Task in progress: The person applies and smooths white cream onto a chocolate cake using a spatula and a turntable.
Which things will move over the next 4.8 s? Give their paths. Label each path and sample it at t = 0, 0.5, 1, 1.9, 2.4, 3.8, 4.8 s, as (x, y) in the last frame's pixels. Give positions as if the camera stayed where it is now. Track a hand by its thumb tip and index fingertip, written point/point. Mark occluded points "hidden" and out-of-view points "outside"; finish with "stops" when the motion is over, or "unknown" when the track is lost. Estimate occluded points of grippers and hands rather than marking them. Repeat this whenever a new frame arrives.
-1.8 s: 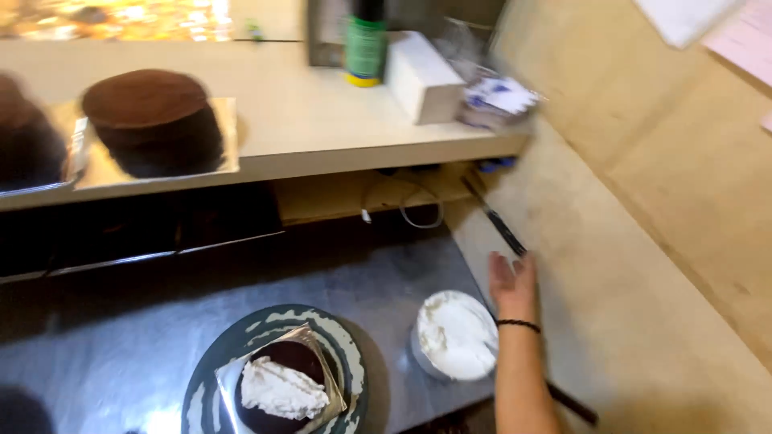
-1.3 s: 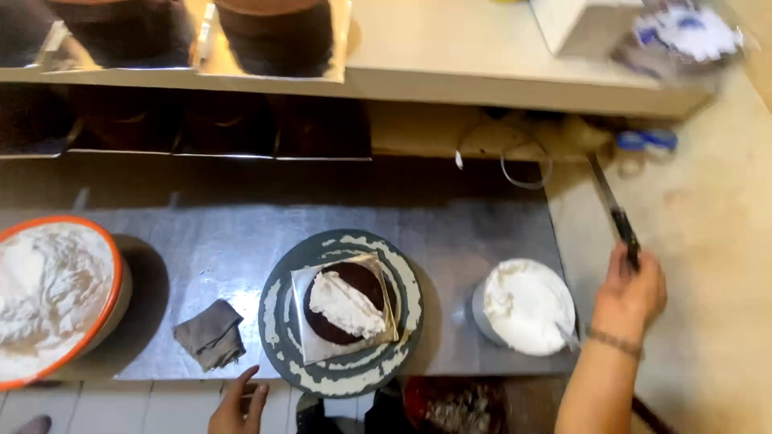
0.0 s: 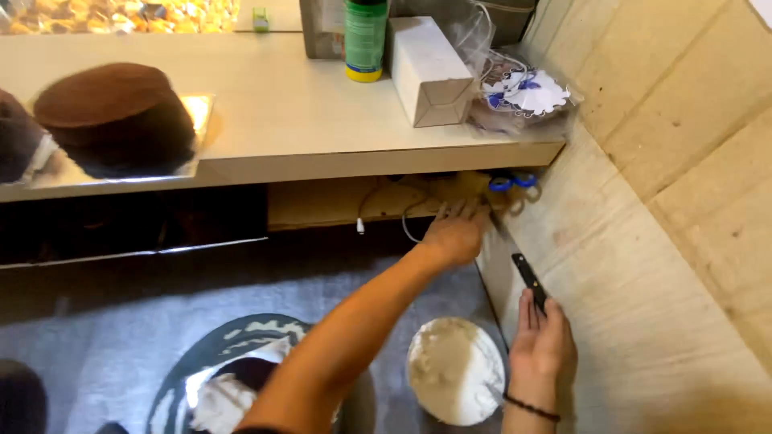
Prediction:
black-handled serrated knife: (521, 265) hidden hidden (352, 406) hidden outside outside
worn green turntable: (241, 392) (241, 392) (241, 392) (278, 393) (262, 389) (262, 381) (265, 371)
chocolate cake with white cream on gold board: (235, 398) (235, 398) (235, 398) (257, 394) (243, 390) (244, 383) (246, 361)
left hand: (476, 233)/(487, 208) (497, 234)/(489, 226) (108, 390)/(114, 368) (174, 377)/(174, 366) outside outside outside

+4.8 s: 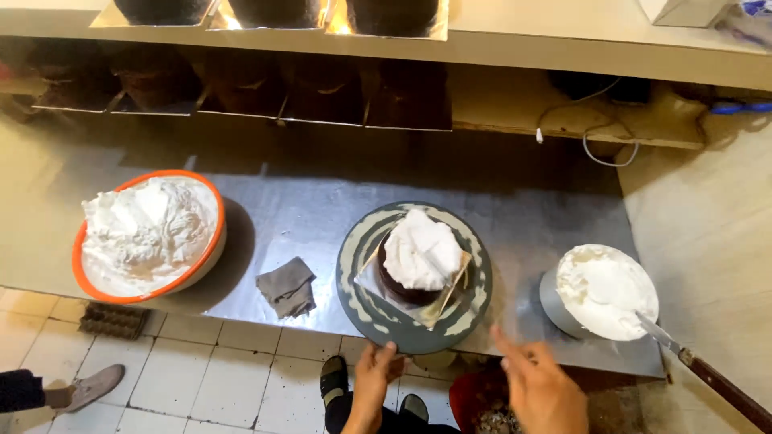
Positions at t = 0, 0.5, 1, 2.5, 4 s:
black-handled serrated knife: (497, 333) (487, 323) (476, 313) (487, 313) (459, 317)
left hand: (386, 338)/(387, 336) (365, 327)/(362, 321) (355, 318)/(352, 308) (379, 338)/(380, 333) (403, 357)/(411, 361)
right hand: (511, 367)/(498, 334) (508, 362)/(497, 323) (523, 369)/(503, 328) (515, 376)/(504, 340) (489, 378)/(479, 342)

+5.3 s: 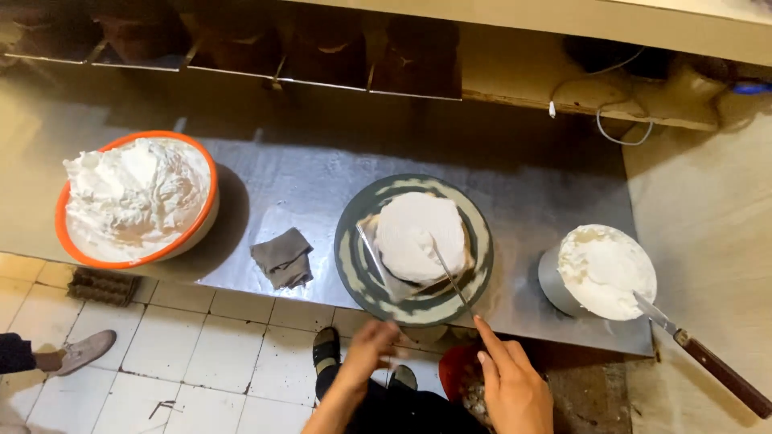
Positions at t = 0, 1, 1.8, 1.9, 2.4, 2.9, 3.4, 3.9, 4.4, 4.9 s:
black-handled serrated knife: (460, 293) (465, 329) outside outside outside (677, 389) (714, 369) (661, 350) (529, 218) (385, 237)
worn green turntable: (414, 251) (418, 250) (424, 256) (424, 256) (424, 256) (424, 256) (424, 256) (424, 256) (413, 267) (405, 266)
chocolate cake with white cream on gold board: (419, 239) (420, 235) (425, 247) (425, 247) (425, 247) (425, 247) (425, 247) (425, 247) (421, 251) (412, 253)
wooden-handled spatula: (697, 350) (697, 350) (697, 350) (711, 364) (700, 208) stops
left hand: (378, 317)/(385, 321) (382, 321)/(389, 316) (652, 389)/(680, 370) (723, 395)/outside (733, 209)/(706, 165) (479, 375)/(480, 348) (463, 400)/(471, 381) (414, 371)/(412, 354) (379, 322)/(382, 308) (378, 322)/(375, 299)
right hand: (483, 352)/(478, 317) (484, 372)/(480, 339) outside outside outside (696, 425)/(700, 409) (732, 378)/(720, 359) (685, 374)/(675, 367) (566, 210)/(541, 203) (392, 247)/(387, 223)

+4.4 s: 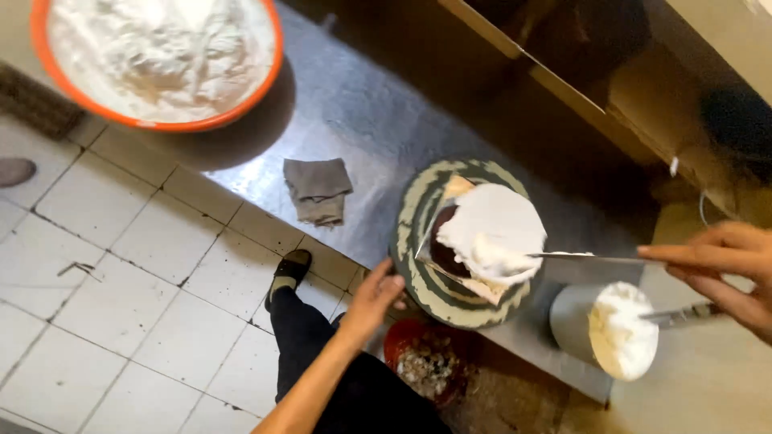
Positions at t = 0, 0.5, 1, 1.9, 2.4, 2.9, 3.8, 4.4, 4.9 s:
black-handled serrated knife: (621, 259) (517, 224) (521, 221) (734, 425) (652, 427) (625, 291) (539, 240) (524, 224) (538, 241)
left hand: (398, 280)/(397, 263) (402, 282)/(398, 253) (410, 286)/(402, 256) (398, 283)/(389, 265) (400, 279)/(395, 267) (403, 274)/(398, 254) (414, 283)/(413, 261) (417, 285)/(419, 263) (424, 290)/(426, 268)
right hand: (673, 274)/(646, 253) (528, 242)/(526, 209) (545, 245)/(519, 216) outside/(735, 424) outside (696, 323)/(666, 293) (545, 259)/(532, 228) (545, 252)/(533, 215) (551, 257)/(538, 233)

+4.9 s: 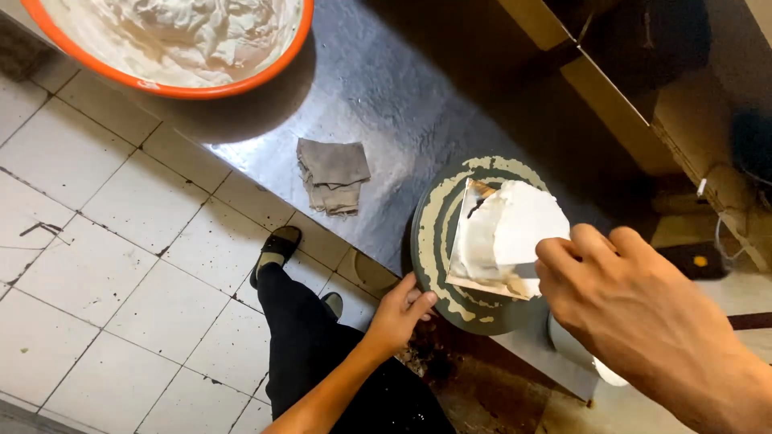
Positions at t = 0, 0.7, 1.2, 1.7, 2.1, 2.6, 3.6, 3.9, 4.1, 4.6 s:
black-handled serrated knife: (579, 265) (579, 224) (595, 270) (658, 364) (691, 413) outside outside outside outside (625, 375)
worn green turntable: (482, 245) (479, 241) (476, 241) (485, 238) (527, 280) (527, 280) (527, 280) (527, 280) (527, 280) (479, 251)
chocolate cake with white cream on gold board: (516, 237) (509, 234) (505, 236) (505, 231) (544, 272) (544, 272) (544, 272) (544, 272) (544, 272) (500, 244)
folded grey cloth: (333, 175) (333, 175) (333, 175) (333, 175) (333, 175) (333, 175) (316, 175) (312, 175) (326, 179) (310, 179)
left hand: (433, 294)/(432, 270) (440, 300)/(441, 282) (408, 272)/(406, 250) (414, 200)/(438, 181) (439, 243)/(458, 218) (532, 380)/(580, 363) (323, 205)/(316, 171) (307, 205)/(307, 197) (327, 210)/(312, 210) (385, 294)/(391, 289)
right hand: (594, 285)/(579, 256) (589, 252)/(584, 221) (676, 308)/(646, 274) unknown

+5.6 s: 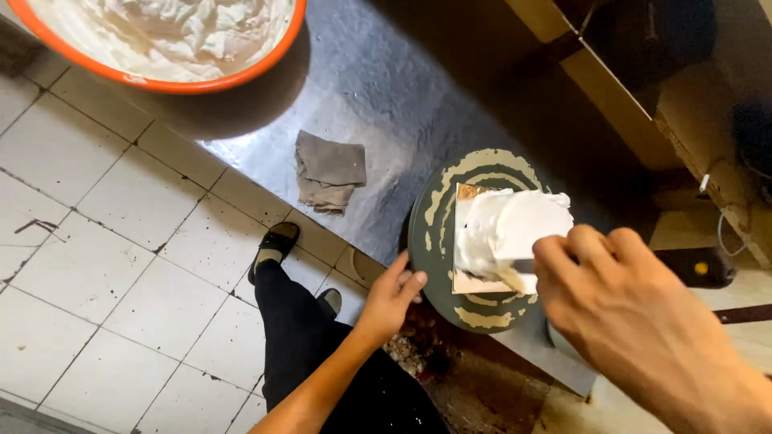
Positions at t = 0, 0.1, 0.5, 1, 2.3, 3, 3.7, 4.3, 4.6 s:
black-handled serrated knife: (579, 265) (579, 259) (581, 269) (718, 340) (630, 301) (596, 246) (592, 250) (599, 254) (718, 309)
worn green turntable: (480, 241) (481, 242) (482, 241) (517, 246) (502, 245) (492, 231) (500, 235) (497, 233) (518, 239)
chocolate cake with white cream on gold board: (513, 237) (514, 239) (518, 239) (542, 246) (536, 246) (526, 235) (533, 237) (530, 233) (542, 244)
left hand: (422, 275)/(415, 250) (421, 276)/(415, 250) (425, 278)/(425, 253) (410, 278)/(400, 257) (417, 266)/(409, 244) (432, 281)/(438, 267) (432, 271)/(425, 243) (435, 277)/(433, 254) (414, 280)/(405, 259)
right hand: (588, 286)/(573, 247) (591, 291)/(582, 252) (594, 292)/(591, 262) outside (738, 323)/(704, 281) (602, 264)/(586, 231) (611, 272)/(595, 231) (600, 278)/(599, 247) (757, 349)/(733, 321)

